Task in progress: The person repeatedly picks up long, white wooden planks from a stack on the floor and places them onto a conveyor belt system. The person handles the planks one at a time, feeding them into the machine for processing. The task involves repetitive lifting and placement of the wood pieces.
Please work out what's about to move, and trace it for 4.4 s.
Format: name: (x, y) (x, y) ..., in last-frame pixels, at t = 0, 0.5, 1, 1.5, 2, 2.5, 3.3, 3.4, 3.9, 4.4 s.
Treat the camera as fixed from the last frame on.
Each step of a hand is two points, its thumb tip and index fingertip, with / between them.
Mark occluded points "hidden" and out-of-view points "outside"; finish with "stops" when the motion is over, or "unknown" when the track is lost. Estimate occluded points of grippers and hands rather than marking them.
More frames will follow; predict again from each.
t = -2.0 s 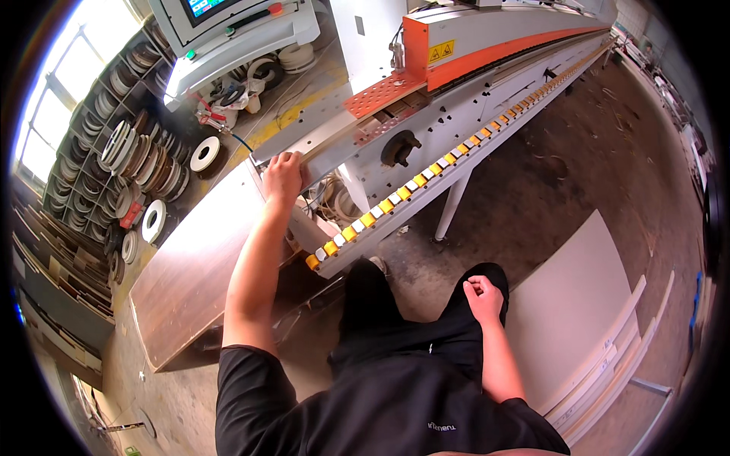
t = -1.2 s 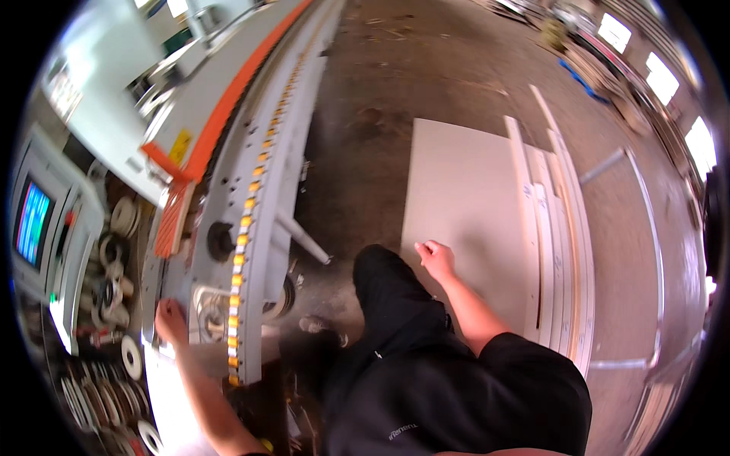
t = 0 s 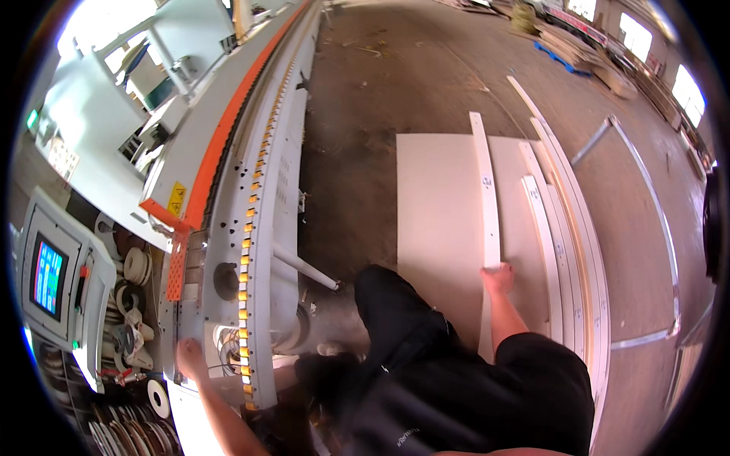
long white plank with label: (490, 228) (475, 212) (366, 283) (264, 414) (233, 395) (197, 410) (175, 406) (174, 399) (175, 403) (169, 397)
left hand: (190, 341)/(190, 342) (192, 340)/(192, 342) (197, 346)/(193, 343) (352, 374)/(334, 357) (273, 405)/(257, 394) (224, 451)/(209, 443) (199, 365)/(190, 361) (206, 371)/(196, 364) (207, 372)/(196, 363) (190, 357)/(185, 353)
right hand: (483, 270)/(502, 265) (501, 264)/(513, 250) (496, 280)/(498, 259) (387, 329)/(364, 317) (326, 341)/(311, 324) (354, 325)/(365, 319) (365, 316)/(374, 313) stops

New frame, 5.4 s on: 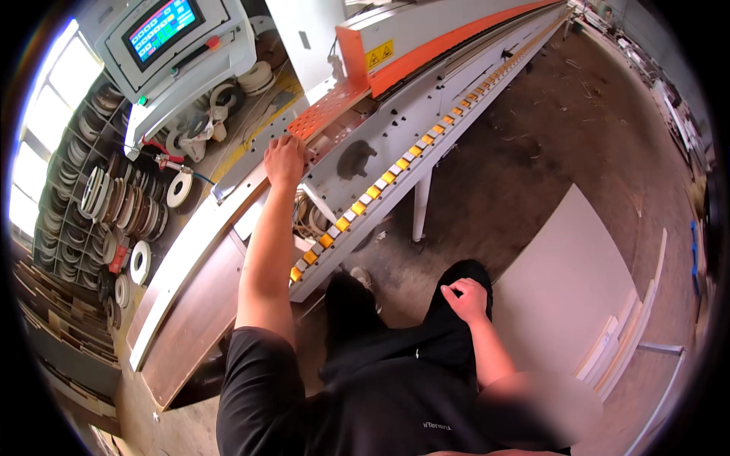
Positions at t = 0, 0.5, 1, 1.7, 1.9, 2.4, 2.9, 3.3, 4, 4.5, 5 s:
long white plank with label: (234, 196) (232, 203) (231, 206) (261, 176) (274, 167) (272, 171) (287, 150) (289, 134) (325, 108) hidden hidden
narrow white plank with end label: (590, 364) (590, 364) (590, 364) (590, 364) (590, 364) (590, 364) (590, 364) (590, 364) (567, 410) (574, 393) (577, 382)
left hand: (299, 145)/(296, 141) (236, 212)/(232, 204) (197, 261)/(193, 258) (226, 222)/(224, 217) (205, 248)/(203, 243) (209, 242)/(208, 241) (239, 205)/(239, 205) (252, 173)/(249, 165) stops
right hand: (445, 287)/(451, 292) (450, 288)/(457, 292) (442, 286)/(449, 290) (446, 288)/(453, 293) (447, 289)/(454, 294) (442, 288)/(449, 292) (439, 290)/(444, 292) (458, 302)/(459, 302) (516, 423)/(528, 430) (521, 394)/(529, 403) (527, 423)/(536, 433)

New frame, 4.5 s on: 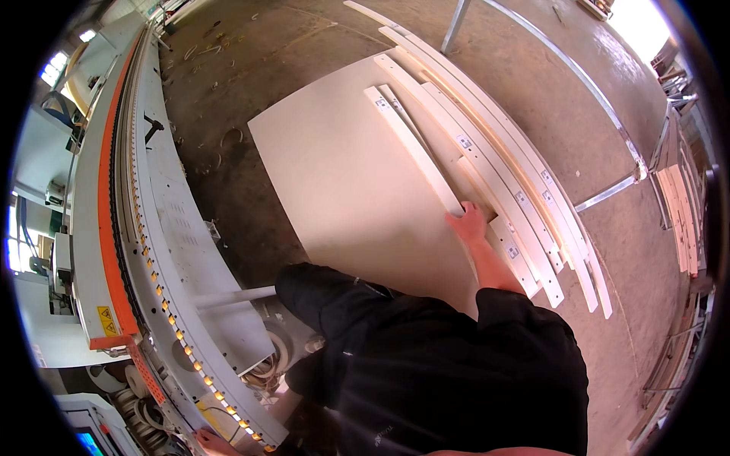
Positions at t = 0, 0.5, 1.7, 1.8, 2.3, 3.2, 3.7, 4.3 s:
long white plank with label: (502, 188) (501, 187) (315, 298) (297, 345) (252, 403) outside outside (210, 446)
narrow white plank with end label: (439, 182) (420, 184) stops
left hand: (197, 427)/(201, 429) (199, 429)/(199, 428) (256, 403)/(246, 400) (306, 382)/(287, 378) (286, 434)/(267, 430) (227, 442)/(220, 441) (205, 428)/(202, 427) (180, 396)/(179, 396)
right hand: (453, 214)/(468, 202) (493, 204)/(511, 190) (396, 240)/(388, 220) (361, 277)/(342, 264) (287, 355)/(255, 346) (312, 326)/(317, 316) (311, 318)/(316, 313) (307, 315)/(312, 309)

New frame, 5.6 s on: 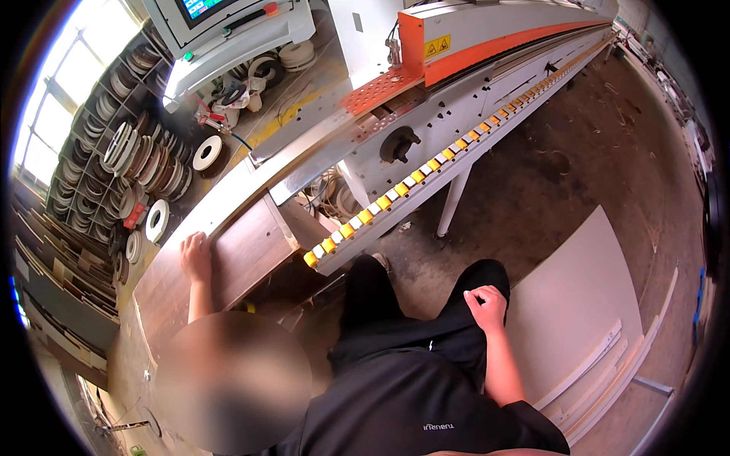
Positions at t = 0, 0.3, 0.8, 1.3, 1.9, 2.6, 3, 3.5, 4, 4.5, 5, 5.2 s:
long white plank with label: (291, 157) (297, 154) (321, 137) (327, 109) (357, 93) hidden hidden hidden hidden hidden hidden hidden
narrow white plank with end label: (579, 374) (579, 374) (579, 374) (579, 374) (542, 412) (554, 381) (558, 362) (559, 348) stops
narrow white plank with end label: hidden hidden hidden (583, 387) (583, 387) (562, 383) (552, 370) (543, 370) stops
medium-short white plank: hidden hidden hidden (519, 449) (519, 449) (519, 449) (519, 449) (532, 437) (552, 431) stops
white plank with middle label: hidden hidden hidden hidden (530, 454) (530, 454) (530, 454) (530, 454) (534, 446) (545, 416) (544, 410) (544, 410)
left hand: (206, 240)/(202, 236) (228, 218)/(223, 216) (264, 181)/(260, 181) (297, 144)/(289, 137) (295, 134)/(292, 134) (284, 148)/(283, 142) (287, 141)/(286, 138) (284, 136)/(281, 137) (285, 138)/(282, 142) (283, 137)/(278, 130) (282, 137)/(279, 134) (285, 139)/(284, 138)
right hand: (468, 292)/(472, 297) (466, 290)/(472, 296) (465, 290)/(470, 295) (479, 314)/(482, 316) (476, 425)/(486, 436) (497, 399)/(506, 407) (505, 436)/(511, 448) (504, 423)/(514, 436) (506, 448)/outside (516, 423)/(528, 425) (511, 434)/(517, 450) (517, 440)/(517, 455)

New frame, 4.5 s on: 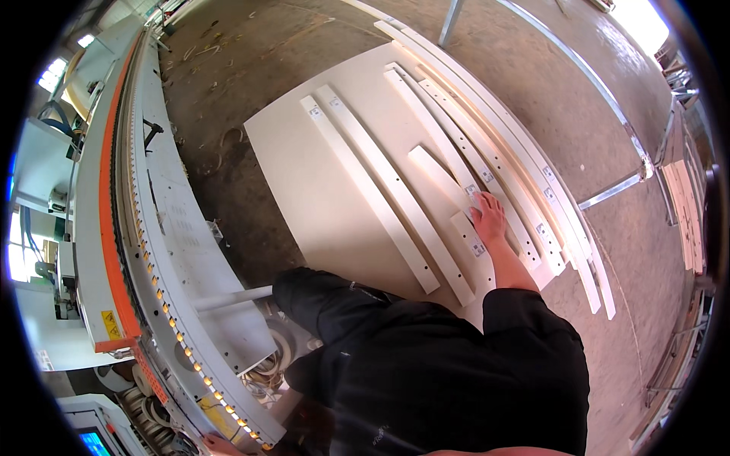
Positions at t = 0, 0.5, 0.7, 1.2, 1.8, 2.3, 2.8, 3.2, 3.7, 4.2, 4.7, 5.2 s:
white plank with middle label: (468, 173) (462, 172) (462, 172) (447, 168) hidden hidden hidden hidden hidden hidden hidden hidden
white plank with drilled holes: (477, 160) (477, 160) (477, 160) (457, 158) hidden hidden hidden hidden hidden hidden hidden hidden
white plank with drilled holes: (510, 171) (510, 171) (509, 171) (475, 162) hidden hidden hidden hidden hidden hidden hidden hidden
left hand: (201, 433)/(197, 434) (200, 434)/(200, 434) (201, 432)/(202, 431) (210, 436)/(210, 435) outside outside outside outside outside outside outside outside
right hand: (474, 210)/(477, 193) (489, 210)/(512, 195) (497, 200)/(520, 192) (464, 201)/(490, 183) (455, 181)/(468, 167) (441, 195)/(445, 182) (460, 212)/(464, 199) (459, 205)/(463, 196) (451, 195)/(449, 178) (442, 196)/(437, 181) (407, 200)/(404, 192) (424, 203)/(422, 194)

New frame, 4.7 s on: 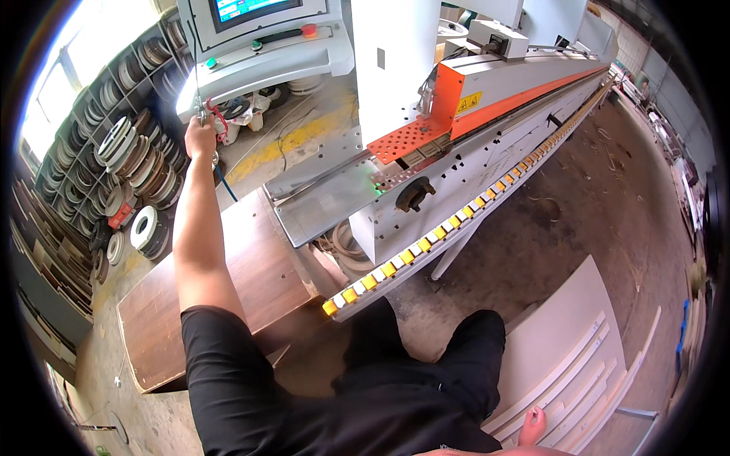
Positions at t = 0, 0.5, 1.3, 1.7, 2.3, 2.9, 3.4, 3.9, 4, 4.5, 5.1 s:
white plank with drilled holes: hidden hidden hidden hidden (553, 449) (553, 449) (536, 455) (536, 453) (536, 451) (539, 442) (545, 441)
air blow gun with long nozzle: (203, 116) (201, 115) (199, 109) (173, 123) (440, 380) (488, 391) (485, 417) (489, 404) (517, 375) (519, 351) (481, 359)
left hand: (211, 115)/(204, 122) (210, 113)/(195, 110) (207, 110)/(196, 100) (183, 124)/(172, 112) (394, 374)/(408, 369) (450, 374)/(461, 362) (460, 390)/(468, 377) (458, 388)/(466, 375) (481, 369)/(486, 355) (482, 349)/(481, 338) (445, 357)/(448, 343)
right hand: (532, 412)/(537, 408) (522, 422)/(528, 418) (519, 421)/(524, 418) (523, 413)/(528, 409) (468, 388)/(468, 364) (498, 433)/(499, 431) outside outside outside outside (491, 420)/(511, 425)

